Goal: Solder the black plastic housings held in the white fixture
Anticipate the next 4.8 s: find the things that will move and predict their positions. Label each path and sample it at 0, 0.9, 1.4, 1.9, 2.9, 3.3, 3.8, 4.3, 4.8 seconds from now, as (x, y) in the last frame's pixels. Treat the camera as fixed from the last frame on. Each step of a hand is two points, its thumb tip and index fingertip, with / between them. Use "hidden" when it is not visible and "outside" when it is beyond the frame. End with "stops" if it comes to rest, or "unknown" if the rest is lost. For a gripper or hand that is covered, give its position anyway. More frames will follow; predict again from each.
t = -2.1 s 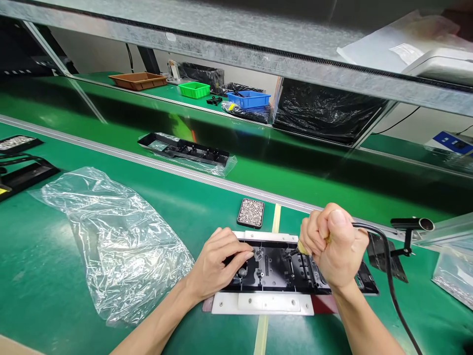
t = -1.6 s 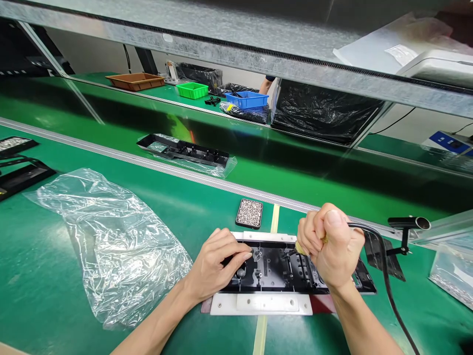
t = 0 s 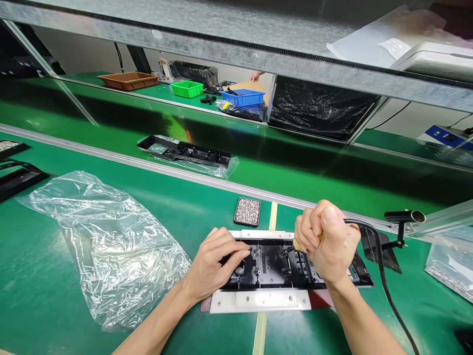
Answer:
right hand: (322, 204)/(322, 235) (324, 204)/(323, 236) (325, 204)/(324, 236) (325, 203)/(324, 235) (324, 203)/(323, 235) (323, 202)/(323, 234) (324, 202)/(325, 234) (330, 202)/(328, 233) (332, 202)/(330, 232)

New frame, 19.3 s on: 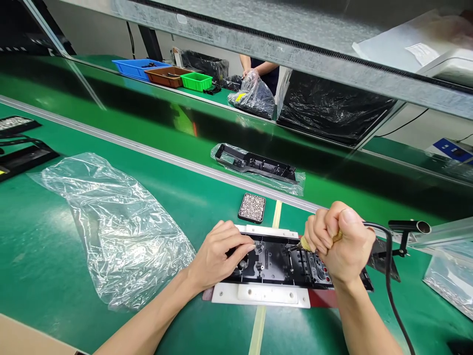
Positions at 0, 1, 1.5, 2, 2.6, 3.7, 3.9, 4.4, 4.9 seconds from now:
yellow-handled corded soldering iron: (332, 237) (347, 235) (335, 236) (336, 240) (337, 243) (337, 244) (338, 244) (329, 243) (345, 239)
right hand: (338, 209)/(334, 237) (370, 201)/(357, 234) (353, 201)/(343, 232) (348, 208)/(340, 241) (347, 210)/(340, 243) (348, 214)/(340, 246) (347, 214)/(340, 246) (337, 214)/(334, 245) (366, 207)/(360, 235)

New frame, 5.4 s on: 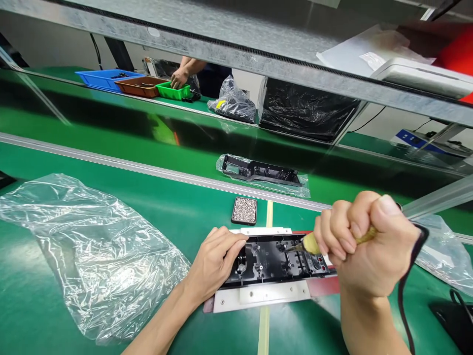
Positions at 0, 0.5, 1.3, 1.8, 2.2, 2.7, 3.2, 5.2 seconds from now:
yellow-handled corded soldering iron: (349, 237) (315, 244) (301, 245) (286, 248) (258, 243) (238, 238) (245, 241) (238, 257)
left hand: (240, 242)/(249, 240) (251, 238)/(258, 238) (253, 238)/(260, 238) (242, 239)/(249, 239) (223, 239)/(232, 238) (210, 237)/(228, 213) (253, 236)/(269, 232) (230, 234)/(244, 254)
right hand: (370, 191)/(359, 237) (324, 203)/(324, 242) (305, 206)/(308, 244) (289, 215)/(287, 250) (251, 219)/(252, 246) (236, 224)/(233, 247) (261, 239)/(224, 257) unknown

